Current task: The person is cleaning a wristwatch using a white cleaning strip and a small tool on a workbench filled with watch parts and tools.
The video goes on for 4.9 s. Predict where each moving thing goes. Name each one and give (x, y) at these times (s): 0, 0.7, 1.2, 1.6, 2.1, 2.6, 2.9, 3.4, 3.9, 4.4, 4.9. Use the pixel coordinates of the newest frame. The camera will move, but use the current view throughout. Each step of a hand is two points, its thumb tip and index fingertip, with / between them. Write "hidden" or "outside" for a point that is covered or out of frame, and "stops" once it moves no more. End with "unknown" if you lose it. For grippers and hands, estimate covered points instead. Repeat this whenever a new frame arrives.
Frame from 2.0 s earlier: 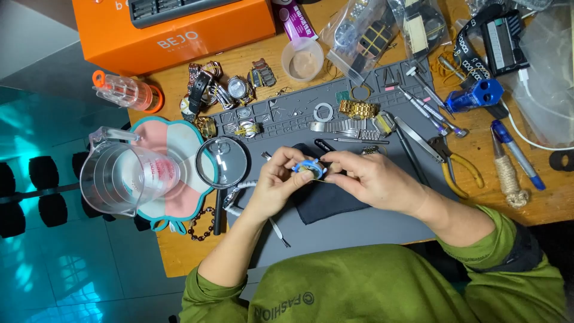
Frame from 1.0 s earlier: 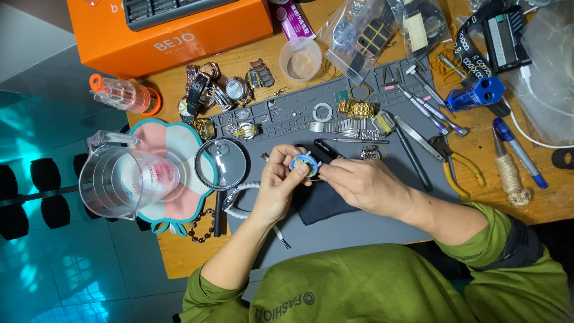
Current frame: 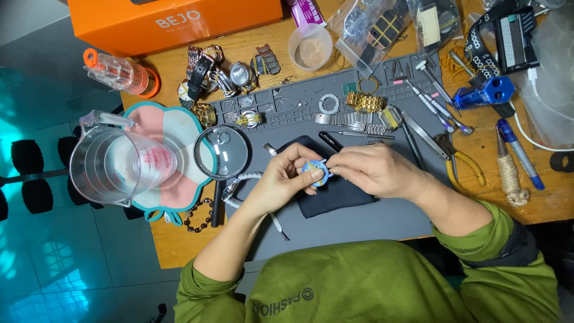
small blue watch case: (315, 172) (306, 153) (322, 165) (303, 144) (320, 149) (321, 160) (310, 153) (297, 143) (300, 144) (303, 149) (317, 163)
thin yellowish elastic band: hidden (321, 169) (323, 163) (326, 158) (333, 150) (328, 152) (325, 154) (320, 156) (314, 167) (319, 164) hidden
left hand: (320, 172)/(319, 159) (309, 155)/(300, 144) (328, 173)/(325, 150) (305, 147)/(303, 138) (322, 153)/(317, 144) (320, 172)/(334, 138) (306, 145)/(320, 134) (287, 139)/(303, 131) (293, 140)/(304, 130) (301, 147)/(309, 135) (318, 159)/(325, 154)
right hand: (337, 165)/(327, 165) (333, 155)/(326, 141) (341, 166)/(333, 163) (334, 180)/(326, 176) (331, 166)/(325, 161) (324, 185)/(321, 183) (324, 178)/(319, 170) (328, 176)/(327, 164) (318, 191)/(316, 184) (334, 165)/(327, 161) (339, 157)/(329, 153)

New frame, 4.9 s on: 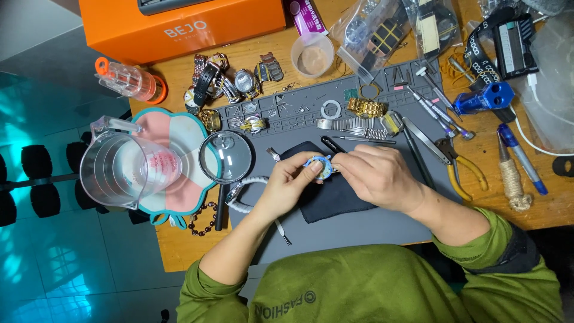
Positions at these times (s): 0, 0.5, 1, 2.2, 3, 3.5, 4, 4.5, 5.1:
small blue watch case: (318, 168) (318, 161) (318, 171) (315, 167) (316, 164) (318, 160) (325, 156) (324, 168) (322, 165)
thin yellowish elastic band: hidden hidden hidden (329, 153) (332, 157) (334, 160) (336, 162) stops
left hand: (319, 164)/(326, 159) (315, 159)/(322, 150) (322, 167)/(329, 158) (310, 163)/(321, 159) (319, 168)/(311, 157) (318, 167)/(314, 146) (317, 164)/(328, 144) (314, 160)/(336, 154) (323, 167)/(332, 154)
right hand: (340, 162)/(330, 158) (333, 169)/(329, 176) (338, 169)/(330, 160) (334, 167)/(337, 170) (335, 172)/(327, 170) (329, 173)/(323, 175) (330, 174)/(319, 175) (341, 170)/(338, 156) (344, 169)/(338, 160)

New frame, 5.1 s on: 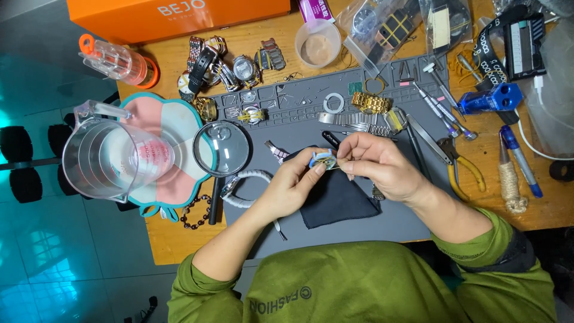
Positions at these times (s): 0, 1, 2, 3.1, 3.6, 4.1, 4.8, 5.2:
small blue watch case: (323, 161) (319, 158) (320, 165) (307, 151) (314, 161) (310, 153) (304, 142) (309, 150)
thin yellowish elastic band: (339, 162) (333, 168) (333, 173) (324, 156) (332, 163) (331, 157) (321, 150) (326, 156)
left hand: (324, 163)/(334, 150) (318, 161)/(329, 147) (319, 169)/(331, 157) (302, 153)/(309, 143) (312, 157)/(320, 153) (306, 152)/(312, 143) (301, 147)/(303, 138) (307, 152)/(310, 144)
right hand: (345, 166)/(339, 156) (342, 163)/(334, 157) (337, 160)/(334, 163) (336, 166)/(329, 155) (344, 166)/(340, 162) (338, 165)/(333, 160) (331, 195)/(321, 165) (328, 193)/(324, 185)

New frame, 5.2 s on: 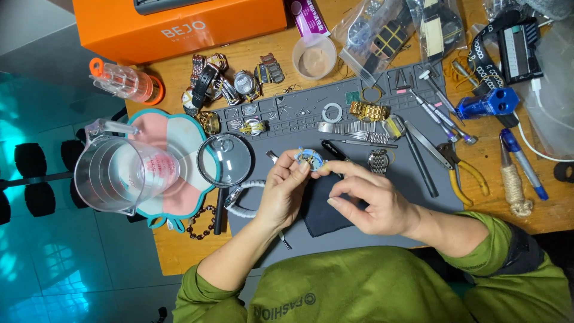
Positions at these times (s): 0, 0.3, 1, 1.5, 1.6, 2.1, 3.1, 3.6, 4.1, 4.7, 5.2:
small blue watch case: (309, 160) (308, 159) (302, 154) (329, 169) (331, 171) (355, 161) hidden hidden (370, 242) (374, 240) (403, 198)
clear bag with black and gold watch: (378, 38) (378, 38) (378, 38) (378, 38) (378, 38) (378, 38) (378, 17) outside (332, 185) (350, 179) (354, 169)
left hand: (307, 162)/(310, 154) (305, 162)/(306, 153) (300, 157)/(301, 147) (320, 171)/(323, 159) (320, 172)/(320, 163) (339, 190)/(328, 204) (321, 176)/(325, 171) (324, 188)/(326, 187) (331, 236)/(331, 250) (349, 253)/(348, 248) (339, 218)/(327, 213)
right hand: (328, 202)/(324, 195) (325, 207)/(325, 204) (330, 213)/(323, 208) (338, 174)/(335, 154) (335, 175)/(331, 162) (366, 151)/(349, 151) (360, 51)/(383, 26) outside (338, 252)/(359, 254) (349, 262)/(359, 255) (366, 218)/(383, 236)

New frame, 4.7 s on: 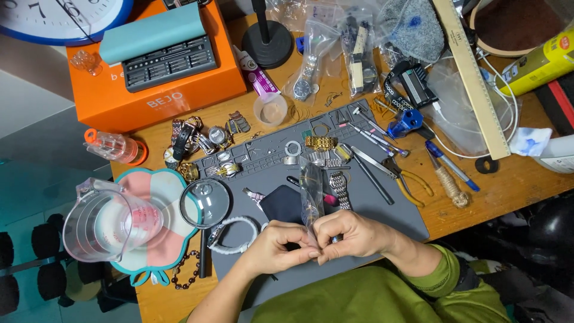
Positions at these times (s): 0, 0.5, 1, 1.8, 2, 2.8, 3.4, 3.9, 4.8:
small blue watch case: (335, 239) (344, 194) (353, 141) (318, 164) (307, 159) hidden hidden hidden hidden
clear bag with black and gold watch: (311, 197) (315, 188) (325, 152) (318, 176) (312, 180) (310, 176) (310, 175) hidden hidden
watch with white strap: (233, 235) (233, 235) (233, 235) (233, 235) (233, 235) (233, 235) (233, 235) (233, 235) (212, 203)
black cleaning cloth: (282, 205) (282, 205) (282, 205) (282, 205) (282, 205) (282, 205) (282, 205) (282, 205) (283, 236)
left hand: (317, 254)/(317, 252) (306, 229)/(294, 226) (317, 145)/(316, 139) (300, 161)/(306, 170) (301, 154)/(307, 139) (290, 157)/(294, 134) (296, 158)/(297, 137) (226, 200)/(234, 187) (213, 224)/(211, 200)
right hand: (318, 263)/(326, 255) (324, 219)/(339, 230) (360, 154)/(349, 120) (328, 168)/(329, 156) (322, 164)/(315, 163) (306, 167)/(307, 164) (316, 190)/(321, 173) unknown

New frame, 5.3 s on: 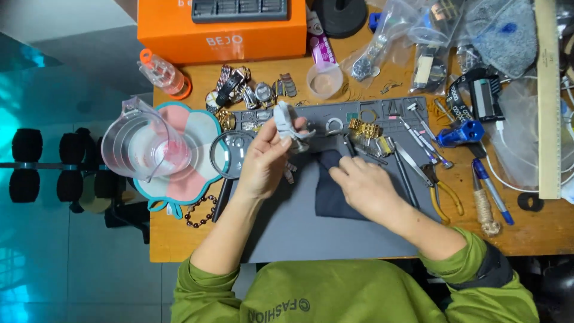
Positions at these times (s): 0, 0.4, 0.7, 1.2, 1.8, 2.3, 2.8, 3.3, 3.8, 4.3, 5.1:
watch with white strap: (289, 126) (251, 119) (237, 120) (233, 120) (266, 130) (256, 126) (270, 135) (265, 140) (253, 128) (290, 150) (281, 144)
black cleaning cloth: (336, 190) (343, 187) (343, 187) (343, 187) (343, 187) (343, 187) (343, 187) (343, 187) (343, 187) (353, 177) hidden
long silver metal watch bracelet: (375, 146) (375, 146) (375, 146) (375, 130) (376, 108) (314, 131) (309, 152) (305, 172) (303, 143) (307, 133) (307, 134)
small pinkish silver watch band: (290, 171) (290, 171) (278, 168) (295, 144) stops
left hand: (289, 138)/(288, 111) (248, 129)/(250, 109) (232, 127)/(236, 112) (236, 128)/(239, 111) (272, 143)/(277, 112) (280, 142)/(270, 111) (296, 154)/(277, 114) (295, 148)/(278, 116) (274, 140)/(263, 105) (329, 176)/(302, 162) (295, 163)/(297, 128)
right hand: (345, 177)/(337, 176) (308, 211)/(302, 209) (286, 174)/(286, 167) (317, 125)/(315, 116) (377, 95)/(374, 99) (315, 131)/(311, 121) (318, 149)/(306, 130) (308, 163)/(298, 163) (311, 137)/(308, 122) (359, 182)/(361, 179) unknown

